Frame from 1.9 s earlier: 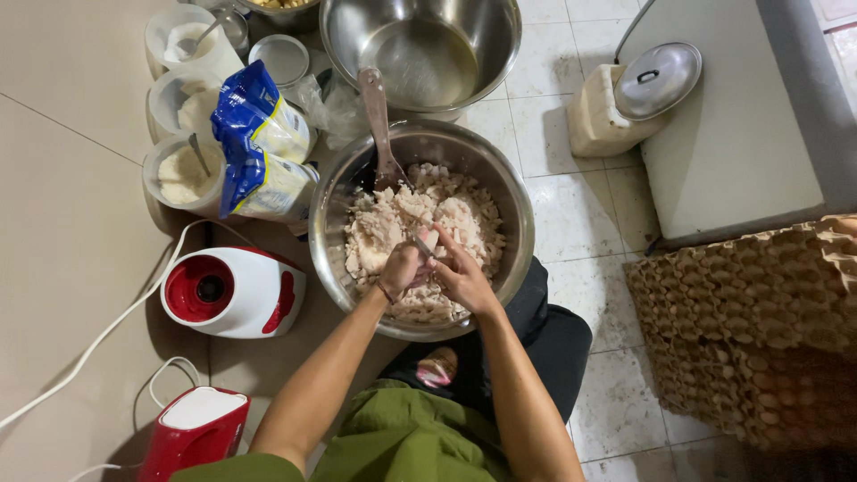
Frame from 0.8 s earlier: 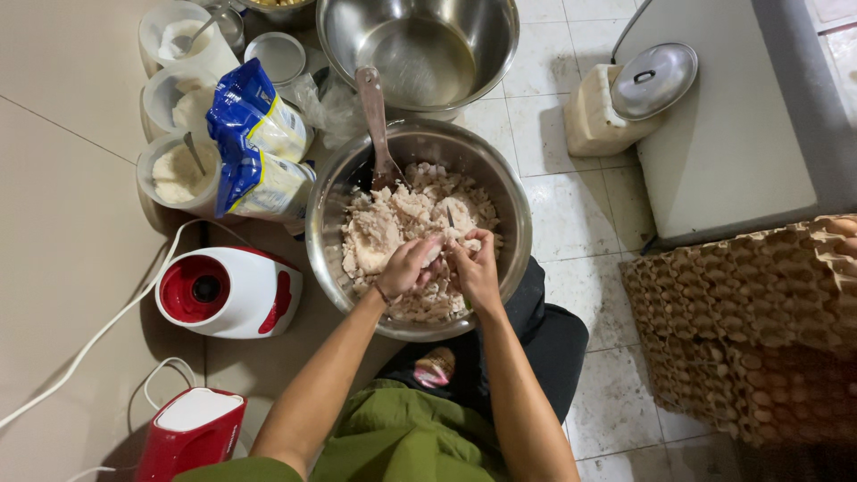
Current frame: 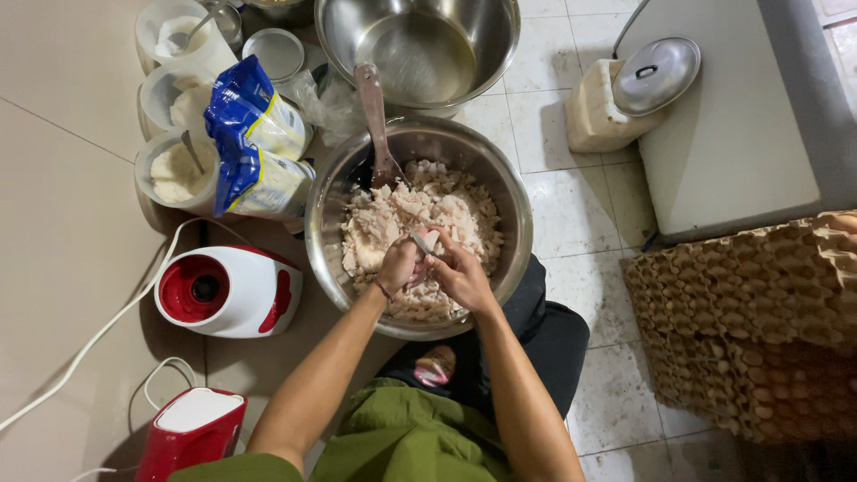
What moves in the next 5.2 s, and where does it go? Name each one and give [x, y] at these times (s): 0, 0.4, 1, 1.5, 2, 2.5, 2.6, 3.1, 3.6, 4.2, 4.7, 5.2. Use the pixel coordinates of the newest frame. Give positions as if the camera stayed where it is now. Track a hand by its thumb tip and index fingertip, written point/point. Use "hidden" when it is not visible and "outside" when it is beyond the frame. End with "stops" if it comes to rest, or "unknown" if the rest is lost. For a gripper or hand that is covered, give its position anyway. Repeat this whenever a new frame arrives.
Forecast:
small knife with green handle: [422, 245] [430, 232] [450, 236] [417, 251] [422, 238] [444, 225] [444, 226] [419, 244] [427, 241] [446, 242] [428, 242] [420, 243]
left hand: [423, 229]/[428, 257] [428, 233]/[426, 259] [423, 228]/[422, 243] [418, 223]/[417, 259] [421, 232]/[413, 258] [423, 228]/[432, 238] [418, 223]/[423, 243] [424, 227]/[428, 253] [423, 226]/[430, 256] [429, 227]/[436, 238] [422, 237]/[411, 258] [427, 228]/[419, 259]
right hand: [428, 257]/[430, 224] [440, 252]/[435, 228] [448, 241]/[449, 229] [426, 264]/[430, 225] [432, 255]/[428, 226] [448, 242]/[457, 238] [448, 241]/[454, 240] [428, 259]/[434, 222] [433, 253]/[434, 225] [449, 241]/[454, 230] [434, 253]/[436, 220] [430, 257]/[431, 228]

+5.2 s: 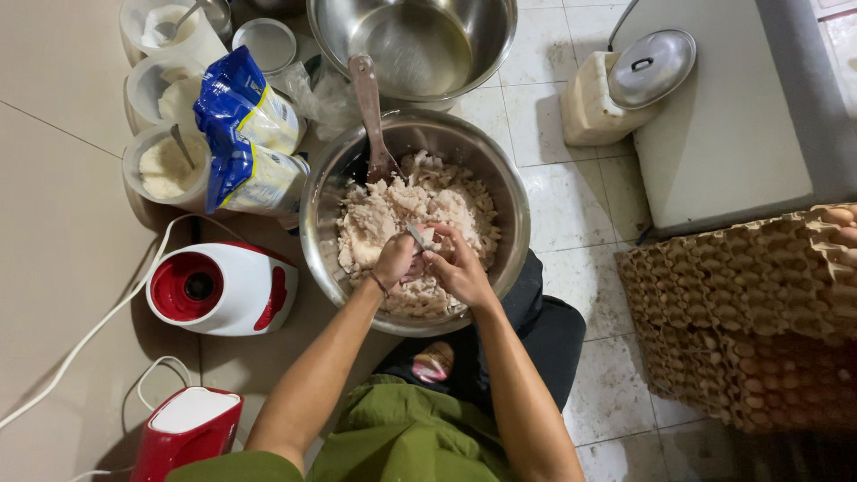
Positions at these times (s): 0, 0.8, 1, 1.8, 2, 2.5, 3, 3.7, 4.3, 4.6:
small knife with green handle: [418, 238] [439, 237] [436, 227] [430, 233] [427, 241] [435, 226] [423, 239] [428, 235] [430, 232] [416, 247]
left hand: [424, 223]/[417, 254] [420, 221]/[426, 234] [441, 239]/[431, 241] [430, 236]/[434, 247] [425, 229]/[432, 247] [431, 234]/[429, 246] [417, 236]/[420, 248] [423, 235]/[427, 249] [424, 230]/[431, 253] [416, 224]/[429, 235]
right hand: [428, 252]/[429, 223] [438, 240]/[447, 240] [436, 243]/[443, 236] [437, 246]/[436, 237] [432, 251]/[430, 227] [442, 240]/[454, 232] [429, 253]/[434, 218] [432, 247]/[426, 227] [433, 243]/[425, 225] [421, 255]/[422, 223]

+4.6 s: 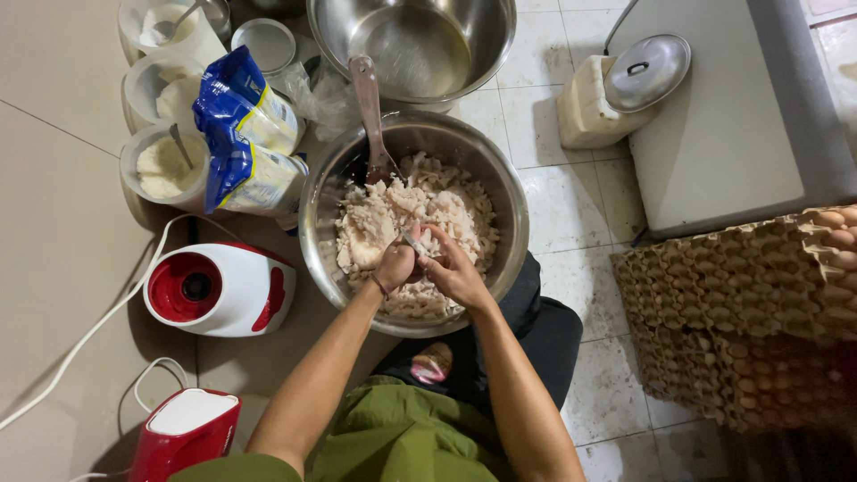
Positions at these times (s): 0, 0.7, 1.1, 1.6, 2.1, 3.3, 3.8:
small knife with green handle: [415, 248] [432, 234] [424, 232] [427, 245] [433, 240] [427, 239] [437, 232]
left hand: [415, 225]/[428, 236] [428, 238]/[427, 249] [439, 253]/[423, 260] [420, 223]/[412, 234] [408, 215]/[416, 228] [425, 218]/[434, 241] [425, 221]/[425, 243]
right hand: [421, 256]/[422, 224] [435, 244]/[432, 231] [426, 266]/[448, 207] [427, 268]/[435, 209] [436, 249]/[435, 226] [435, 252]/[438, 218] [440, 243]/[437, 223]

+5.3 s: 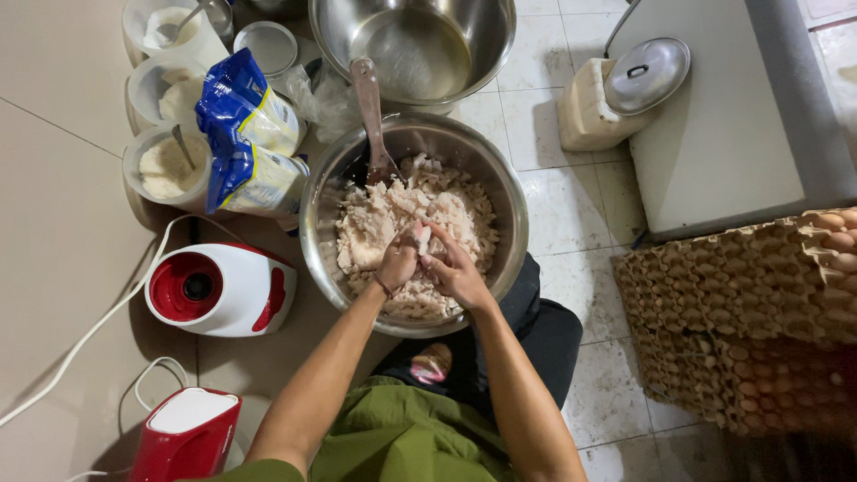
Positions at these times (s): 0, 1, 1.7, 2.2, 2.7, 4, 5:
small knife with green handle: [419, 249] [431, 236] [434, 233] [424, 241] [417, 247] [432, 234] [431, 240]
left hand: [416, 216]/[425, 233] [415, 231]/[425, 252] [438, 237]/[434, 252] [423, 238]/[426, 246] [421, 224]/[423, 252] [414, 224]/[420, 235] [441, 235]/[439, 241]

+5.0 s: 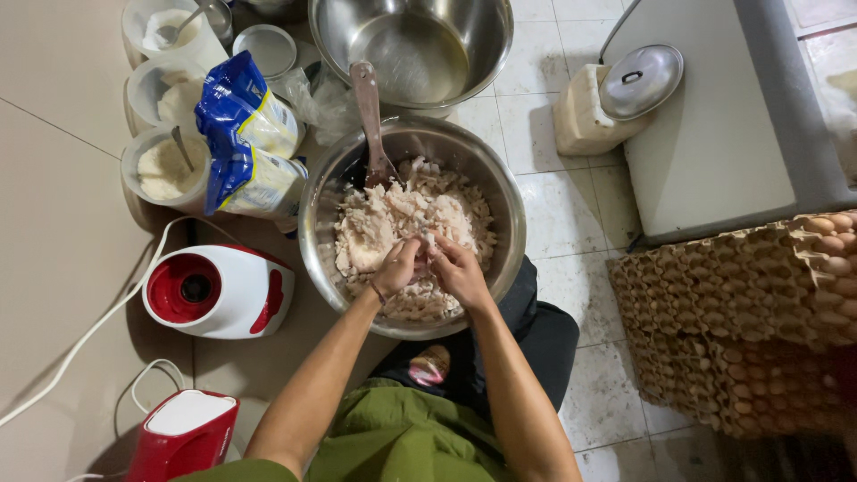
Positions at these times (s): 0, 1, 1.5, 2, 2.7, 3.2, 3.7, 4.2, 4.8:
left hand: [438, 237]/[437, 243] [429, 233]/[427, 251] [412, 230]/[415, 235] [417, 235]/[423, 241] [426, 236]/[427, 245] [423, 233]/[423, 245] [424, 241]/[426, 247] [422, 241]/[426, 244] [428, 245]/[431, 254]
right hand: [432, 249]/[426, 230] [435, 241]/[439, 227] [431, 245]/[440, 247] [424, 254]/[426, 225] [424, 249]/[423, 223] [424, 256]/[424, 226] [431, 249]/[428, 234] [434, 252]/[441, 216] [436, 243]/[433, 237]

